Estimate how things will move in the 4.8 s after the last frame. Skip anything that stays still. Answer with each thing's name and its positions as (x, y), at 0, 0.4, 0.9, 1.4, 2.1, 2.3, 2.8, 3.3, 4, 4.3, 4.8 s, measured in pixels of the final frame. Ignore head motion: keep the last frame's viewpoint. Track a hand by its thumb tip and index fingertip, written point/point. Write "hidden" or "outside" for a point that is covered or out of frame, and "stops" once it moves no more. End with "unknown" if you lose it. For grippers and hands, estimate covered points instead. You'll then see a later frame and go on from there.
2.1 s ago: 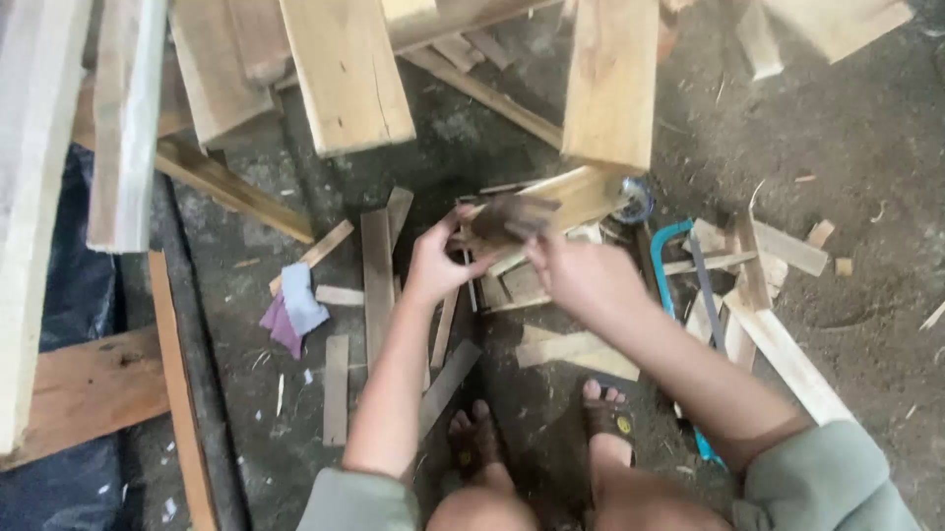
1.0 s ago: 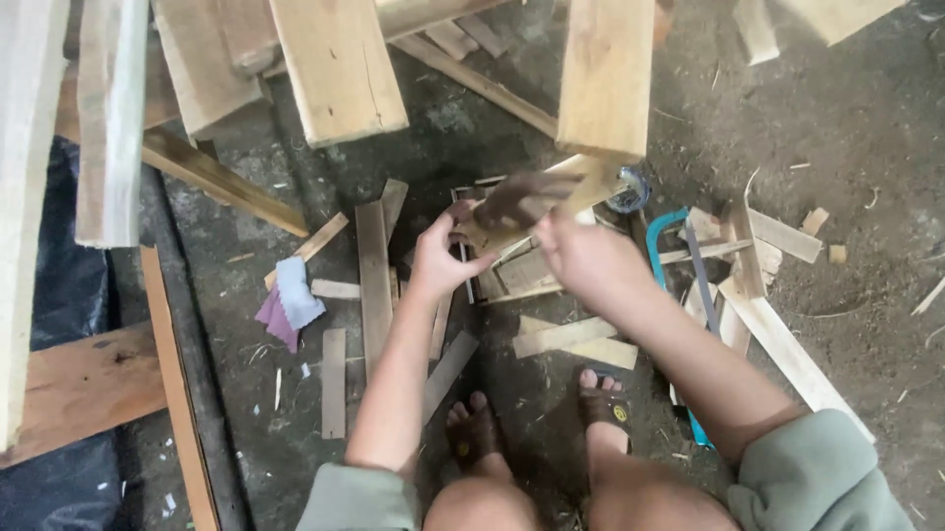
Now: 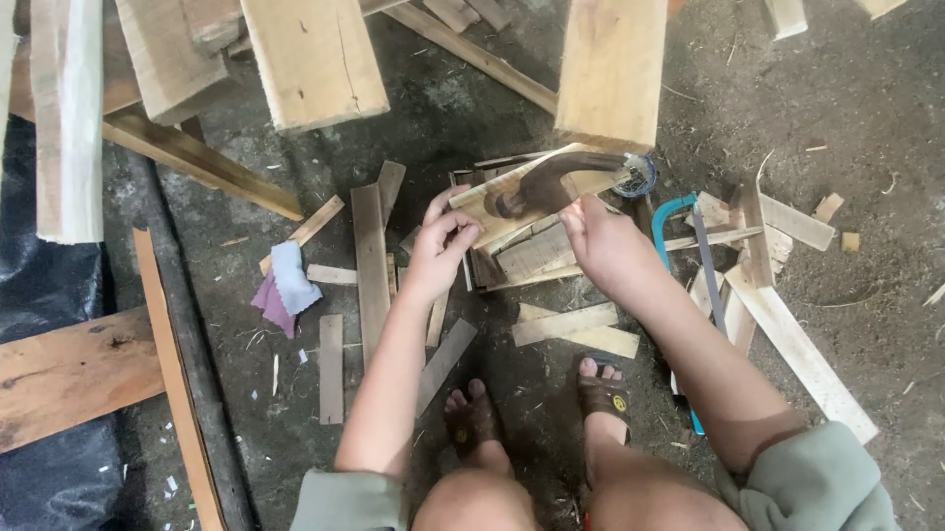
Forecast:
claw hammer with black handle: (549, 186) (549, 185) (549, 187) (555, 189) (549, 200) (540, 201) (502, 200) (502, 185) (516, 190) (522, 191) (525, 185)
wooden frame of nailed boards: (529, 201) (528, 200) (531, 201) (531, 200) (532, 200) (532, 198) (545, 196) (547, 195) (547, 197) stops
left hand: (476, 228)/(480, 230) (476, 231)/(480, 233) (475, 243)/(473, 225) (494, 250)/(454, 192) (492, 251)/(452, 197) (496, 250)/(453, 199) (500, 253)/(458, 205) stops
right hand: (566, 216)/(578, 225) (566, 217)/(579, 224) (566, 218)/(581, 223) (569, 223)/(581, 228) (561, 239)/(584, 235) (552, 238)/(577, 239) (526, 233)/(546, 228) (528, 224)/(553, 222) (542, 226)/(557, 225) (545, 209)/(552, 226) (550, 189)/(563, 218)

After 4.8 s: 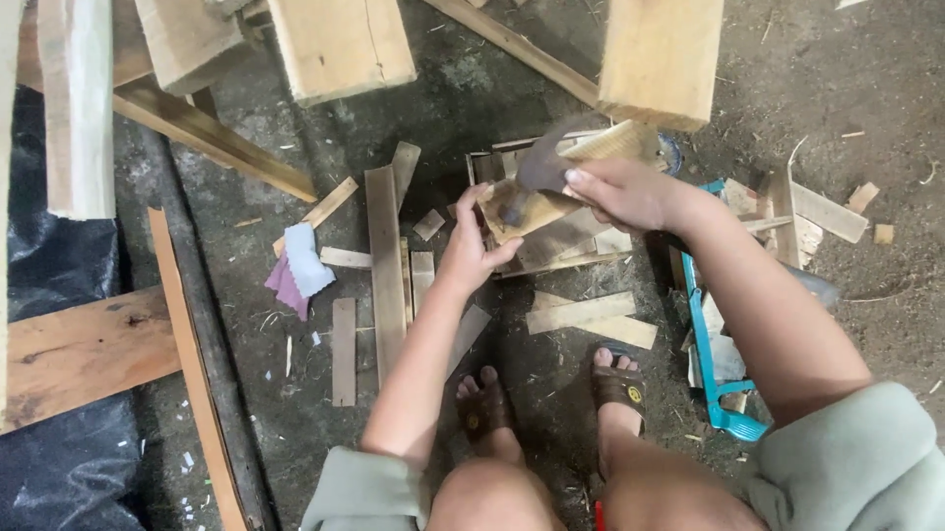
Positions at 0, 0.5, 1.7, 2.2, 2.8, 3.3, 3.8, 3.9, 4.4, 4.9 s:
claw hammer with black handle: (546, 167) (544, 158) (538, 167) (532, 162) (508, 177) (525, 173) (549, 151) (521, 180) (535, 174) (561, 159)
right hand: (572, 171)/(585, 202) (565, 153)/(580, 186) (557, 170)/(574, 202) (553, 162)/(571, 195) (526, 200)/(553, 215) (548, 197)/(568, 202) (579, 177)/(591, 192) (548, 205)/(566, 205) (560, 198)/(580, 201) (576, 191)/(588, 200)

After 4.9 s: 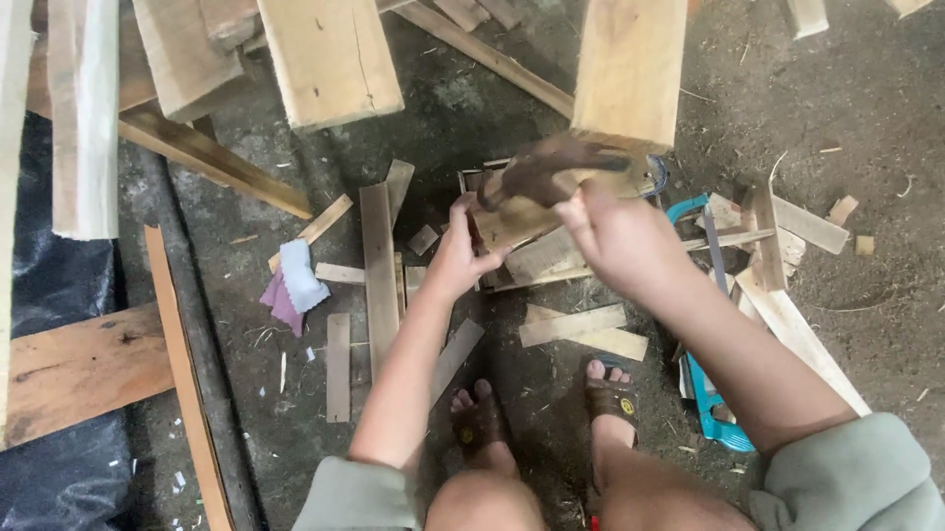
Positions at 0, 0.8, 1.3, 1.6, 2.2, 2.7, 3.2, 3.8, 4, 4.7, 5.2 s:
claw hammer with black handle: (546, 174) (574, 173) (582, 169) (587, 172) (597, 172) (617, 175) (614, 176) (615, 174) (614, 177) (694, 217) (678, 221)
wooden frame of nailed boards: (555, 204) (543, 200) (535, 193) (535, 193) (535, 193) (535, 193) (535, 193) (535, 193) (536, 194) (555, 175) (532, 196)
left hand: (506, 247)/(473, 197) (504, 241)/(470, 186) (476, 225)/(475, 203) (479, 217)/(486, 214) (485, 220)/(487, 217) (490, 218)/(488, 219) (489, 229)/(481, 227) (509, 270)/(451, 182) (511, 226)/(462, 169) (545, 192)/(514, 123) (551, 196)/(518, 148)
right hand: (561, 204)/(573, 213) (583, 210)/(602, 218) (586, 197)/(609, 208) (596, 197)/(613, 210) (607, 197)/(614, 211) (620, 200)/(617, 217) (616, 198)/(617, 222) (614, 198)/(612, 219) (612, 205)/(604, 227) (697, 231)/(674, 245) (680, 235)/(662, 249)

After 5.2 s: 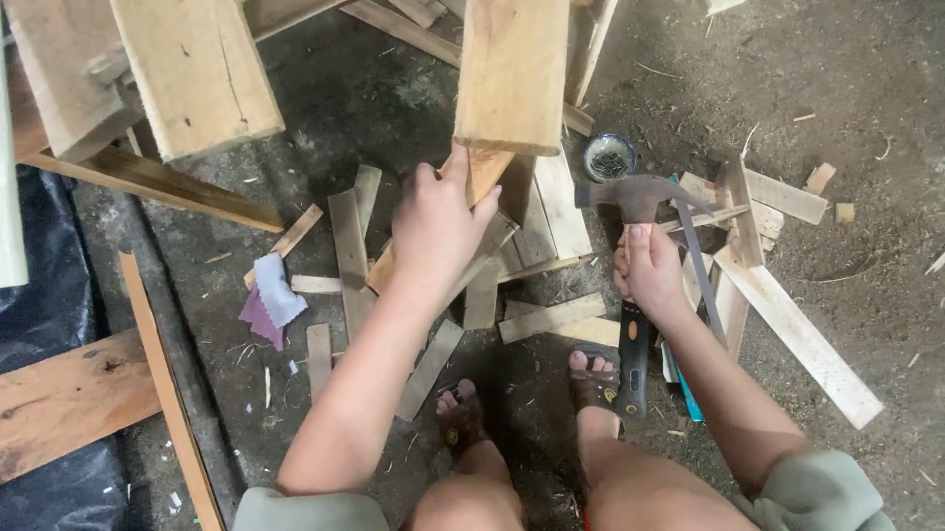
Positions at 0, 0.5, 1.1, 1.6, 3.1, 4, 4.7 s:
claw hammer with black handle: (638, 211) (642, 211) (681, 211) (669, 219) (477, 199) (500, 174) (500, 176)
wooden frame of nailed boards: (480, 199) (488, 197) (525, 156) (502, 203) (495, 195) (483, 204) (477, 206)
left hand: (499, 198)/(461, 151) (504, 205)/(470, 162) (474, 206)/(430, 148) (480, 258)/(402, 196) (468, 245)/(433, 197) (432, 253)/(435, 241) (423, 242)/(413, 228)
right hand: (641, 225)/(625, 240) (647, 223)/(625, 240) (684, 222)/(655, 239) (673, 231)/(646, 246) (499, 227)/(521, 218) (507, 199)/(538, 212) (508, 202)/(538, 213)

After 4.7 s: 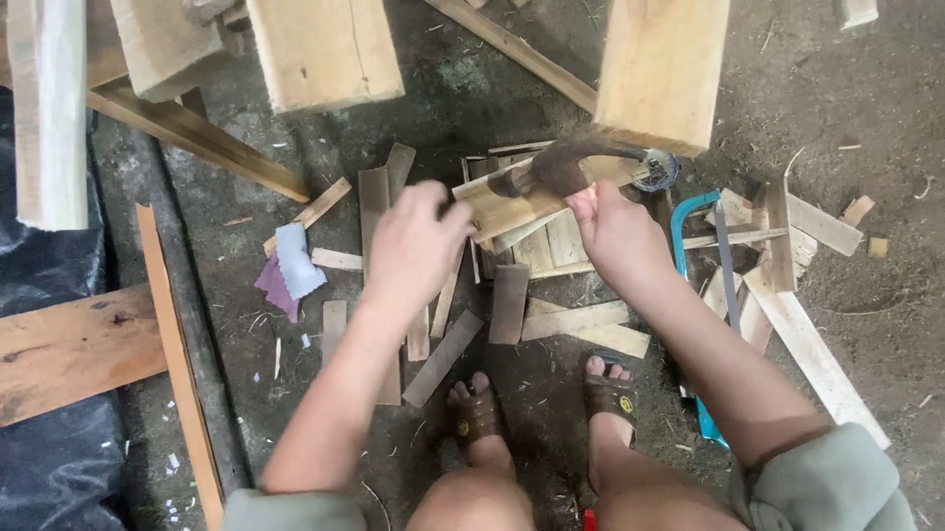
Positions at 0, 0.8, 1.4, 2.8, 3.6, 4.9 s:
claw hammer with black handle: (564, 171) (553, 175) (540, 171) (545, 173) (559, 175) (499, 197)
wooden frame of nailed boards: (537, 199) (536, 203) (529, 202) (528, 196) (533, 192) (553, 175)
left hand: (477, 230)/(468, 214) (453, 240)/(445, 249) (476, 239)/(459, 206) (504, 253)/(461, 175) (509, 251)/(471, 194) (517, 249)/(481, 200)
right hand: (571, 199)/(595, 213) (567, 199)/(582, 208) (554, 199)/(575, 205) (556, 209)/(582, 210) (564, 211)/(593, 213) (517, 223)/(547, 232)

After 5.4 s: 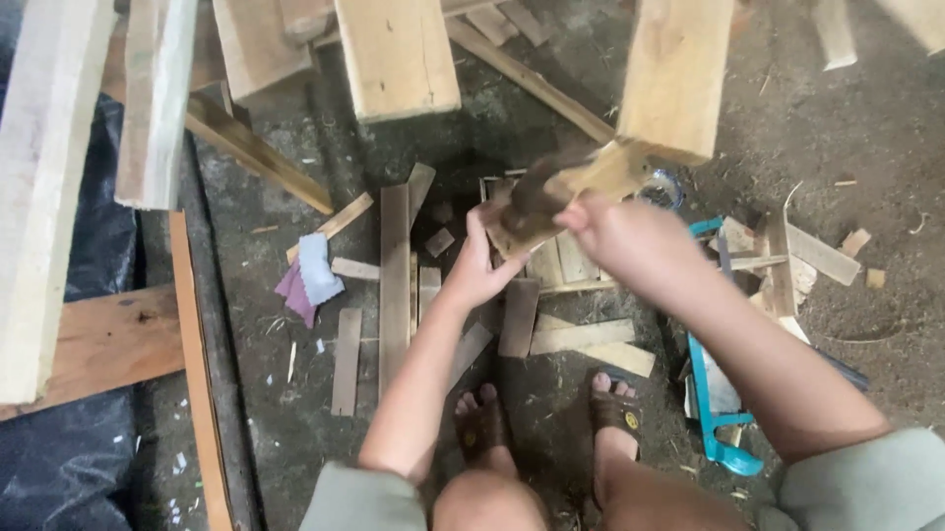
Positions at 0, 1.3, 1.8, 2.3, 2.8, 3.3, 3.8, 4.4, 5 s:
claw hammer with black handle: (534, 195) (531, 224) (546, 214) (547, 220) (594, 192) (607, 181) (604, 182) (608, 183) (601, 189)
wooden frame of nailed boards: (567, 195) (564, 188) (566, 191) (567, 190) (553, 195) (545, 201) stops
left hand: (532, 251)/(499, 203) (533, 245)/(497, 195) (532, 245)/(496, 199) (526, 242)/(494, 198) (520, 252)/(481, 189) (522, 251)/(494, 209) (515, 241)/(461, 186) (496, 235)/(505, 228) (520, 254)/(496, 186)
right hand: (554, 212)/(573, 228) (548, 256)/(565, 245) (554, 250)/(580, 248) (552, 254)/(579, 256) (591, 228)/(616, 232) (609, 215)/(632, 226) (605, 216)/(631, 229) (609, 219)/(635, 228) (603, 224)/(627, 226)

